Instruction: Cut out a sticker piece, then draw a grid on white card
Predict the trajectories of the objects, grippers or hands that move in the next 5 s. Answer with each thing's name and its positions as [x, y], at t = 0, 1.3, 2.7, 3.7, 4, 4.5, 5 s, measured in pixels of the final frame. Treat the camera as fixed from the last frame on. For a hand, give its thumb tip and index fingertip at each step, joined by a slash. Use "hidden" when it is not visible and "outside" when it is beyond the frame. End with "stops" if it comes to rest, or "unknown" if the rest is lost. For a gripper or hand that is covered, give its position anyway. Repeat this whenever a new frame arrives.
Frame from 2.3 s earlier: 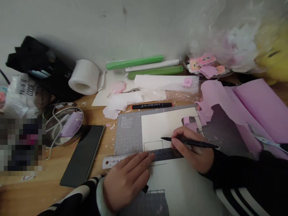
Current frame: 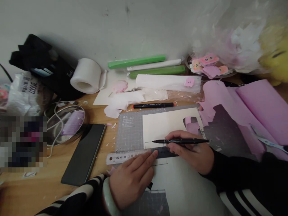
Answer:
black fine-tip pen: [182, 141] [171, 147] [184, 141] [189, 140] [183, 145] stops
black pen cap: [150, 186] [150, 184] [150, 184] [150, 184] [150, 184] [150, 188] [145, 162]
left hand: [152, 172]/[151, 172] [154, 172]/[151, 171] [153, 171]/[152, 170] [154, 171]/[151, 171] [153, 170]/[152, 170] [149, 175]/[152, 175] [143, 165]/[147, 164]
right hand: [170, 144]/[166, 141] [165, 149]/[157, 147] [176, 142]/[171, 145] [178, 141]/[173, 144] [173, 145]/[167, 142] stops

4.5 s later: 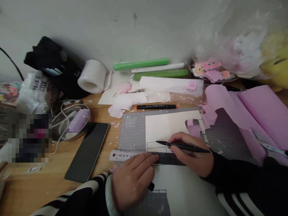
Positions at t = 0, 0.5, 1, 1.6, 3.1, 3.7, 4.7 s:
black fine-tip pen: [184, 147] [183, 146] [182, 147] [175, 156] stops
black pen cap: [151, 187] [147, 162] [148, 160] [152, 168] stops
left hand: [151, 174]/[153, 175] [145, 164]/[149, 163] [146, 164]/[150, 162] [152, 170]/[155, 166] [150, 170]/[156, 166] stops
right hand: [174, 146]/[169, 145] [173, 146]/[168, 144] [172, 147]/[168, 145] [167, 157]/[159, 148] stops

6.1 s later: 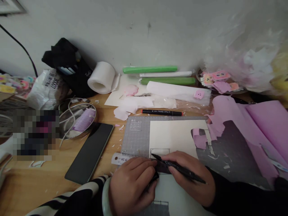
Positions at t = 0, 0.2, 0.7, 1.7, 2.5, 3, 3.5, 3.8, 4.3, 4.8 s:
right hand: [171, 169]/[162, 161] [171, 168]/[162, 161] [172, 167]/[163, 162] [175, 165]/[166, 161] [174, 163]/[166, 157] [173, 163]/[164, 155] [171, 164]/[163, 155] stops

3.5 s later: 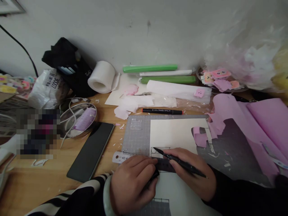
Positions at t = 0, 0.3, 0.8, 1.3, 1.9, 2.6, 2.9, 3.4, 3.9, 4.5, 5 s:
black fine-tip pen: [180, 162] [180, 163] [178, 164] [178, 164] [179, 164] [180, 162] [182, 163] [184, 164] [187, 161] stops
right hand: [171, 162]/[163, 153] [171, 163]/[163, 155] [171, 163]/[163, 154] [171, 164]/[162, 155] [171, 163]/[162, 155] [172, 161]/[164, 153] [174, 161]/[166, 154] [176, 161]/[167, 155] [179, 158]/[171, 153] stops

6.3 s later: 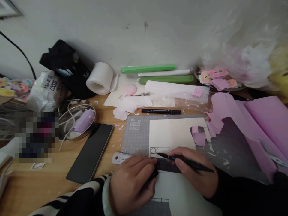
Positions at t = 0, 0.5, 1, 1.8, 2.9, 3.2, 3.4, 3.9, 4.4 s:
black fine-tip pen: [185, 162] [188, 161] [190, 159] [186, 159] [185, 160] [184, 161] [184, 162] [187, 159] [194, 157]
right hand: [177, 160]/[169, 158] [180, 158]/[172, 158] [181, 155]/[173, 154] [177, 156]/[169, 152] [176, 159]/[168, 154] [175, 159]/[167, 154] [175, 160]/[167, 155] [180, 157]/[171, 153] [184, 153]/[176, 151]

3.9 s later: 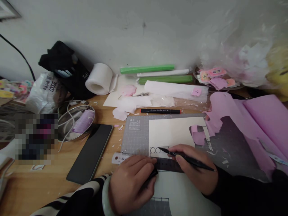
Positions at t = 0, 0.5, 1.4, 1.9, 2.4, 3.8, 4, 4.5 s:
black fine-tip pen: [186, 158] [193, 156] [190, 156] [190, 157] [189, 158] [194, 156] [194, 156] [192, 155]
right hand: [179, 156]/[171, 152] [183, 152]/[175, 151] [182, 152]/[174, 150] [181, 154]/[173, 152] [181, 154]/[172, 153] [185, 152]/[177, 153] [184, 152]/[177, 153] [182, 151]/[175, 150]

